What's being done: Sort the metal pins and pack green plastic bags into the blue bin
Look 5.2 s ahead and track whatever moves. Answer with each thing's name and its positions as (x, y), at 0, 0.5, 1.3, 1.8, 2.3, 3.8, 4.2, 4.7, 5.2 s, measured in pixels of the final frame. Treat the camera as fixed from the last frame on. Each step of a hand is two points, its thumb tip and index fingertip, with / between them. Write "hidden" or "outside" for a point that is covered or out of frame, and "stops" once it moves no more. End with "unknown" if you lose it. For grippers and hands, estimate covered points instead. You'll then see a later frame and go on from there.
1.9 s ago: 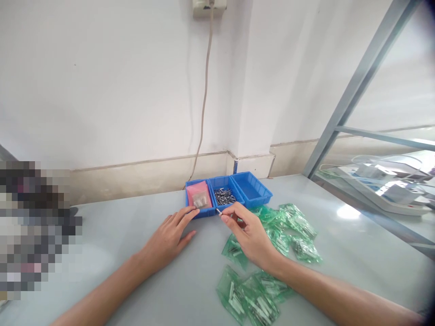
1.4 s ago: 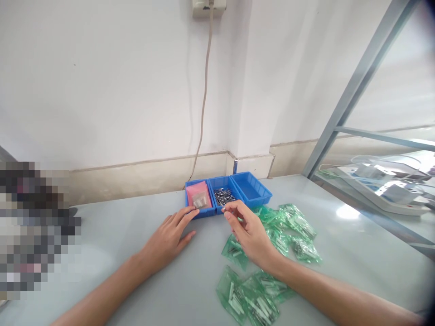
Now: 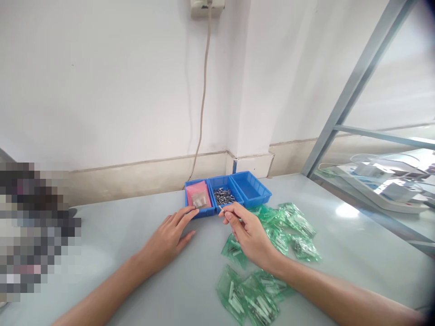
right hand: (228, 212)/(221, 217) (222, 218)/(223, 220) (222, 217)/(227, 222) (224, 214)/(219, 223) (225, 212)/(224, 214) (224, 213)/(218, 220) (225, 210)/(220, 220) (218, 218)/(221, 220) (228, 202)/(224, 209)

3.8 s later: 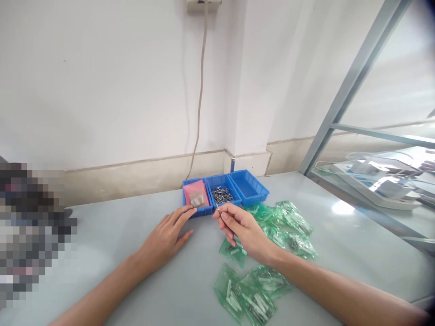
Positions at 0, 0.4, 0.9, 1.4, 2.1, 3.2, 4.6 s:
small green plastic bag of parts: (232, 250) (232, 250) (232, 250) (232, 250) (232, 250) (223, 243) (203, 241)
left hand: (189, 229)/(197, 211) (189, 230)/(197, 211) (189, 229)/(197, 211) (189, 229)/(197, 211) (189, 229)/(197, 211) (197, 251)/(209, 244) (192, 236)/(198, 234)
right hand: (221, 211)/(216, 218) (222, 209)/(217, 218) (216, 216)/(219, 219) (225, 200)/(222, 208) (214, 242)/(215, 238) (221, 218)/(215, 223) (210, 239)/(208, 239)

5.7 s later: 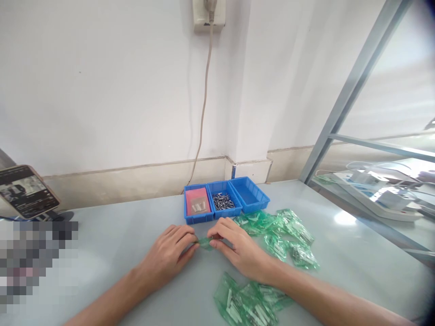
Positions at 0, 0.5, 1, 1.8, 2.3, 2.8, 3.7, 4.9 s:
left hand: (195, 244)/(197, 245) (195, 247)/(202, 235) (197, 249)/(201, 244) (195, 243)/(197, 245) (198, 250)/(200, 246) stops
right hand: (213, 241)/(209, 242) (213, 241)/(212, 243) (213, 241)/(210, 244) (208, 252)/(207, 246) (211, 245)/(211, 246) (210, 245)/(211, 245) (211, 245)/(211, 242) (213, 239)/(212, 245)

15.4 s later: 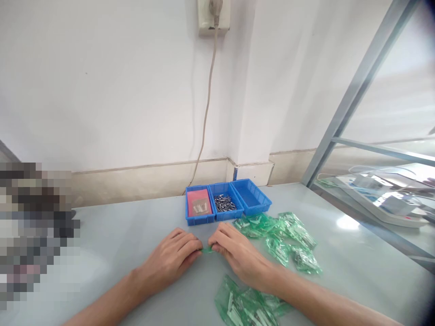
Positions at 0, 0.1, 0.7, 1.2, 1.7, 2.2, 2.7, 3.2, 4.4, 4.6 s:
small green plastic bag of parts: (207, 250) (207, 250) (207, 249) (208, 246) (207, 244) (208, 243) (206, 251) (205, 242) (210, 235) (211, 229)
left hand: (199, 250)/(203, 250) (199, 250)/(203, 250) (198, 250)/(202, 250) (195, 248)/(199, 249) (196, 246)/(202, 242) (196, 246)/(204, 236) (193, 247)/(204, 239) (195, 245)/(198, 250) (192, 246)/(205, 242) (193, 246)/(208, 237)
right hand: (218, 243)/(213, 252) (218, 243)/(214, 253) (216, 243)/(212, 250) (214, 248)/(211, 245) (216, 243)/(211, 245) (217, 242)/(214, 238) (214, 242)/(214, 245) (215, 246)/(211, 244) (220, 236)/(213, 228) (221, 227)/(216, 229)

